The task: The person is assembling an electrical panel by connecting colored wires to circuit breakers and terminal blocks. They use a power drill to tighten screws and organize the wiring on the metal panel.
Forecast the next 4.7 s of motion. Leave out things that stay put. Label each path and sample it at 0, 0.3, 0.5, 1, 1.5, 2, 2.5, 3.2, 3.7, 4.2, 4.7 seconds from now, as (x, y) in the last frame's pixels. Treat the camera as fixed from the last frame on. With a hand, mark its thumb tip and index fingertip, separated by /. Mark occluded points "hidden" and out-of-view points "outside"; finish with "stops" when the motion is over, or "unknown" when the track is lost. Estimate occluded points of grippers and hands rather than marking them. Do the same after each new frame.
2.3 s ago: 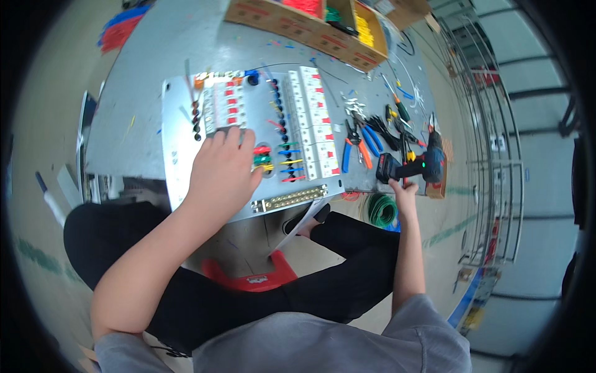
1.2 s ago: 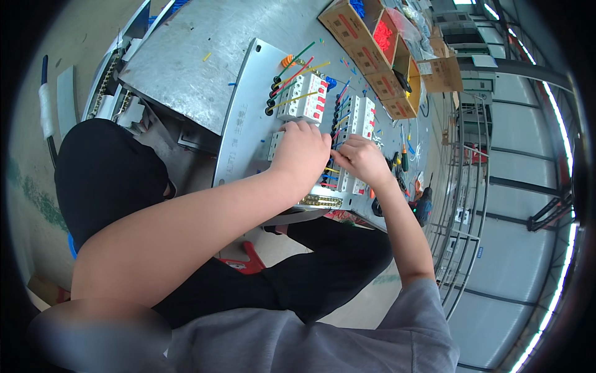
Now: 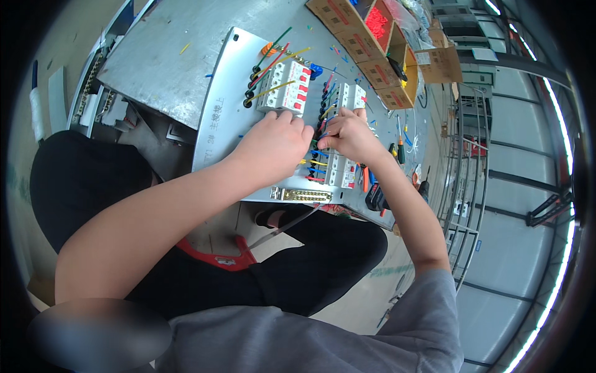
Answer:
left hand: (288, 156)/(293, 140) (294, 161)/(293, 138) (295, 156)/(296, 138) (295, 157)/(301, 139) (300, 157)/(302, 145) (308, 150)/(300, 148) (309, 149)/(298, 151) (304, 151)/(298, 149) (308, 150)/(308, 147) (278, 151)/(293, 141) (297, 161)/(312, 146)
right hand: (320, 148)/(328, 145) (331, 142)/(329, 138) (327, 149)/(325, 142) (319, 155)/(320, 148) (319, 162)/(321, 154) (333, 153)/(330, 145) (323, 156)/(323, 150) (353, 140)/(345, 135) (369, 184)/(361, 184) (381, 212)/(389, 205) (402, 192)/(402, 187)

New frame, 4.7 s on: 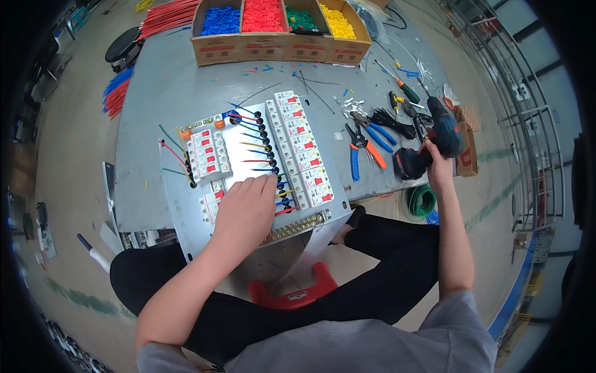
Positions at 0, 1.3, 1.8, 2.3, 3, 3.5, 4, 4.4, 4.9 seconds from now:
blue and black cordless drill: (436, 140) (346, 152) (335, 149) (332, 136) (330, 141) (336, 131) (431, 94) (414, 134) (423, 172)
left hand: (267, 201)/(271, 179) (271, 183)/(273, 186) (272, 182)/(273, 185) (271, 183)/(273, 185) (271, 182)/(272, 181) (271, 180)/(271, 182) (249, 186)/(248, 185) (251, 196)/(265, 178) (246, 192)/(252, 184)
right hand: (428, 139)/(427, 132) (359, 165)/(377, 154) (346, 163)/(368, 155) (345, 158)/(354, 145) (341, 158)/(345, 140) (348, 148)/(349, 131) (402, 109)/(405, 99) (390, 147)/(393, 139) (395, 180)/(396, 160)

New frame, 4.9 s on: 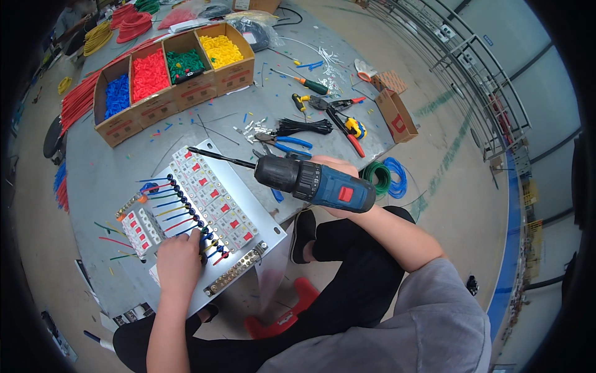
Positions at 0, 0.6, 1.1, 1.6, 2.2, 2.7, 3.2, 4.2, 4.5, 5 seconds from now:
blue and black cordless drill: (317, 185) (361, 148) (354, 142) stops
left hand: (189, 249)/(192, 240) (187, 245)/(189, 240) (191, 257)/(180, 249) (203, 253)/(195, 247) (204, 258)/(199, 248) (201, 264)/(202, 256) (198, 268)/(199, 262) (181, 233)/(181, 231) (180, 235)/(180, 236) (181, 237)/(182, 239)
right hand: (307, 193)/(300, 174) (336, 151)/(337, 142) (338, 144)/(342, 131) (338, 187)/(349, 176) (213, 219)/(213, 213) (209, 237)/(213, 230) (211, 240)/(211, 236) (202, 222)/(199, 214) (200, 222)/(200, 209) (203, 223)/(207, 211)

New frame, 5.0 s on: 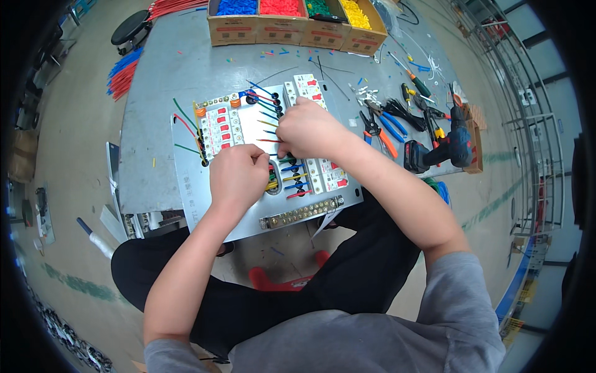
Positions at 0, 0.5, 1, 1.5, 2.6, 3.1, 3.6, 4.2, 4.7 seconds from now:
blue and black cordless drill: (447, 148) (447, 148) (447, 148) (447, 148) (447, 148) (447, 148) (447, 148) (447, 148) (458, 141)
short blue wire: (274, 155) (283, 154) (280, 148) (285, 146) (294, 142) (296, 144) (300, 154) stops
left hand: (263, 156)/(261, 158) (274, 159)/(270, 155) (276, 154)/(274, 150) (275, 154)/(271, 156) (276, 158)/(276, 154) (278, 160)/(277, 155) (286, 157)/(288, 154) (288, 143)/(290, 146) (291, 144)/(293, 150)
right hand: (286, 153)/(296, 144) (286, 144)/(287, 142) (285, 147)/(292, 148) (300, 143)/(300, 144) (302, 139)/(296, 147) (304, 140)/(299, 147) (351, 148)/(337, 148) (430, 171)/(436, 156) (444, 135)/(444, 127)

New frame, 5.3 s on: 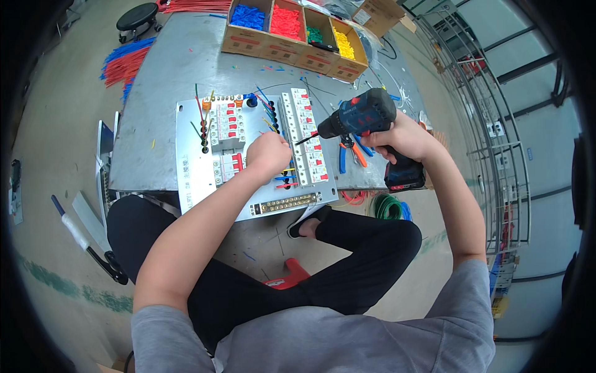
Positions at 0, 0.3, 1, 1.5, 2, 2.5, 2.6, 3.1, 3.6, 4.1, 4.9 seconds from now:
blue and black cordless drill: (372, 123) (367, 120) (347, 107) (348, 104) (419, 92) (420, 141) (423, 147) (417, 155) stops
left hand: (282, 150)/(285, 153) (282, 151)/(284, 155) (281, 153)/(283, 157) (283, 150)/(282, 154) (263, 148)/(266, 143) (260, 161)/(265, 153) (258, 160)/(264, 150) (255, 158)/(256, 156) (257, 160)/(258, 159) (258, 141)/(253, 132) (254, 139)/(256, 135)
right hand: (365, 143)/(366, 140) (361, 142)/(362, 139) (352, 134)/(354, 127) (355, 132)/(354, 122) (399, 114)/(397, 102) (405, 145)/(405, 137) (406, 150)/(407, 141) (401, 157)/(403, 152) (390, 194)/(394, 201) (341, 166)/(340, 164) (267, 136)/(270, 132)

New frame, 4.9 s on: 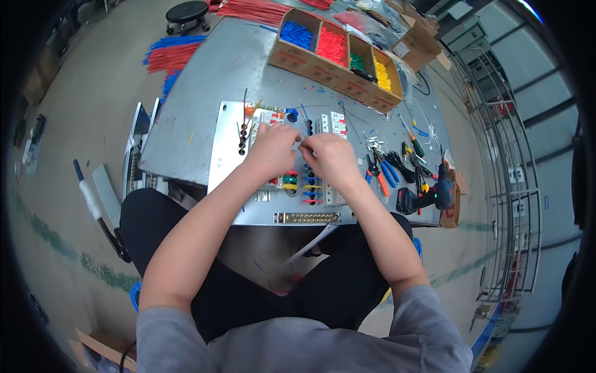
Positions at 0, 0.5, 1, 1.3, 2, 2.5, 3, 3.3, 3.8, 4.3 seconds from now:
short red wire: (301, 145) (316, 150) (315, 151) (321, 155) (313, 157) (312, 155) (315, 154) (315, 160) (313, 162) (311, 163)
left hand: (292, 152)/(294, 149) (309, 162)/(301, 157) (305, 157)/(300, 155) (306, 158)/(304, 155) (300, 159)/(297, 158) (296, 158)/(297, 156) (296, 160)/(296, 159) (299, 163)/(297, 162) (313, 157)/(306, 160) (310, 157)/(305, 159)
right hand: (305, 151)/(308, 148) (318, 152)/(319, 149) (320, 151)/(321, 149) (334, 153)/(335, 151) (332, 160)/(329, 159) (324, 158)/(320, 157) (323, 157)/(320, 157) (331, 153)/(321, 149) (333, 165)/(332, 155) (327, 170)/(326, 159)

